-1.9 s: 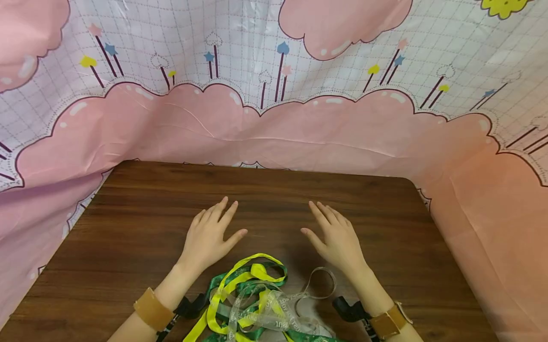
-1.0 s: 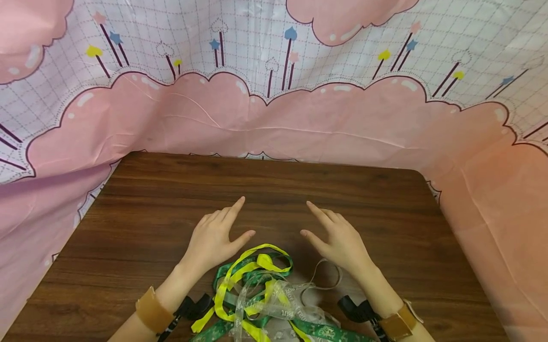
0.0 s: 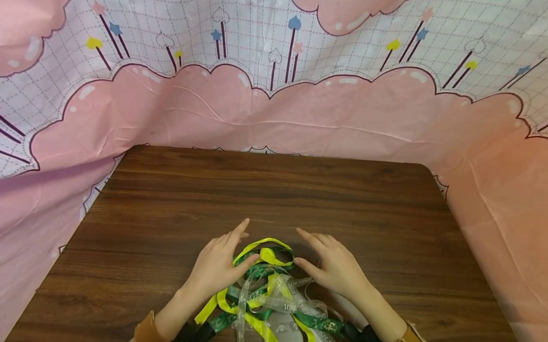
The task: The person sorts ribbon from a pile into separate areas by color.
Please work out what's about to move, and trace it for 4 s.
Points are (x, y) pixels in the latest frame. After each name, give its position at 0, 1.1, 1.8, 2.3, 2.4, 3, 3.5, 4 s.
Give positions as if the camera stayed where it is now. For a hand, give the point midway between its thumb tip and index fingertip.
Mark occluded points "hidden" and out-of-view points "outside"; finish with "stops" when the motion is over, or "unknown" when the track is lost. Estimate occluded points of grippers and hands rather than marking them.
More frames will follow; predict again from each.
sheer ribbon with white diamond print: (266, 272) (266, 272) (269, 262) (270, 258) (271, 257) (265, 250) (268, 241) (273, 232)
left hand: (258, 237) (259, 271) (255, 262) (248, 254) (247, 252) (235, 236) (221, 229) (206, 219)
right hand: (298, 244) (297, 276) (300, 264) (312, 258) (314, 258) (319, 241) (336, 238) (356, 228)

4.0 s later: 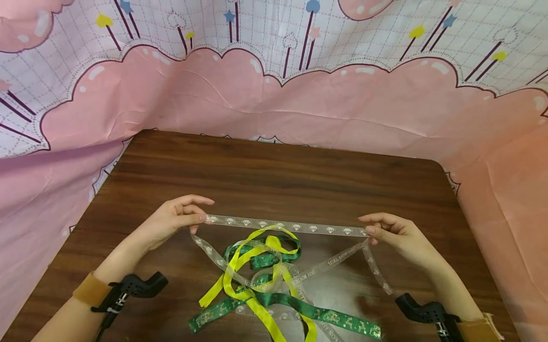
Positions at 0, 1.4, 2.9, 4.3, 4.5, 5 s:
sheer ribbon with white diamond print: (287, 226) (291, 212) (303, 205) (298, 184) (300, 183) (296, 181)
left hand: (214, 208) (169, 190) (141, 183) (158, 157) stops
right hand: (366, 224) (422, 211) (493, 207) (453, 194) (454, 193) (441, 187)

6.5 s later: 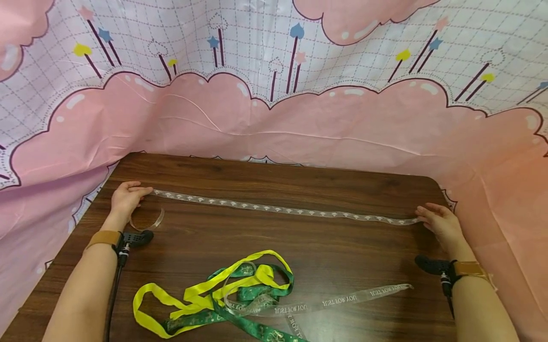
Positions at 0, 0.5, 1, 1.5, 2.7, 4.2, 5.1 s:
sheer JUST FOR YOU ribbon: (267, 312) (267, 312) (267, 312) (267, 312) (267, 312) (267, 300) (279, 282)
left hand: (152, 184) (154, 184) (181, 182) (209, 201) (262, 288) (252, 280) (219, 259)
right hand: (423, 204) (422, 197) (396, 192) (362, 202) (294, 268) (291, 279) (347, 263)

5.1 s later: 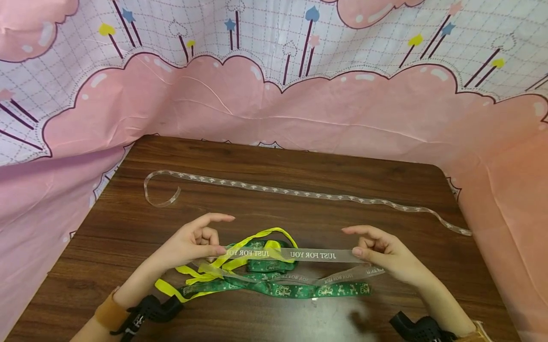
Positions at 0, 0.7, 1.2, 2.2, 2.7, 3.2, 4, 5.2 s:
sheer JUST FOR YOU ribbon: (289, 255) (296, 242) (295, 234) (289, 221) (294, 206) (293, 196) stops
left hand: (233, 232) (193, 208) (164, 195) (127, 174) (148, 164) (163, 163) (177, 162) (168, 156)
right hand: (353, 240) (403, 236) (428, 230) (461, 228) (450, 221) (437, 208) (419, 197) (428, 189)

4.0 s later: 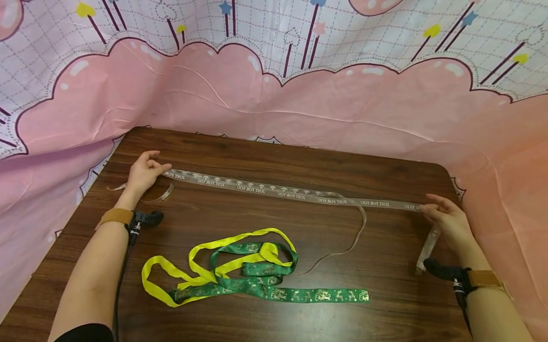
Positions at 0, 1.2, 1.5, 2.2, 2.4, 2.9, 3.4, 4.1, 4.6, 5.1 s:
green ribbon with gold print: (253, 285) (253, 285) (253, 285) (253, 285) (253, 285) (253, 285) (253, 285) (253, 285) (253, 285) (270, 276)
left hand: (170, 158) (160, 151) (156, 151) (163, 165) (166, 170) (188, 197) (205, 213) (229, 238) (233, 241) (252, 244)
right hand: (423, 199) (434, 192) (437, 191) (418, 197) (406, 200) (366, 214) (326, 231) (295, 249) (295, 250) (289, 254)

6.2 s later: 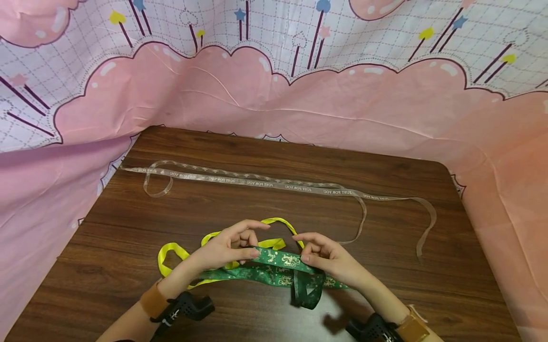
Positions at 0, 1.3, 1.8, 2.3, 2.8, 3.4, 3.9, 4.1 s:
green ribbon with gold print: (281, 259) (293, 258) (287, 257) (281, 256) (277, 256) (276, 251) (283, 244) (284, 243)
left hand: (266, 237) (208, 230) (181, 223) (151, 214) (128, 210) (118, 201) (124, 193) (126, 193)
right hand: (302, 246) (392, 248) (403, 251) (424, 251) (433, 254) (450, 258) (461, 253) (467, 253)

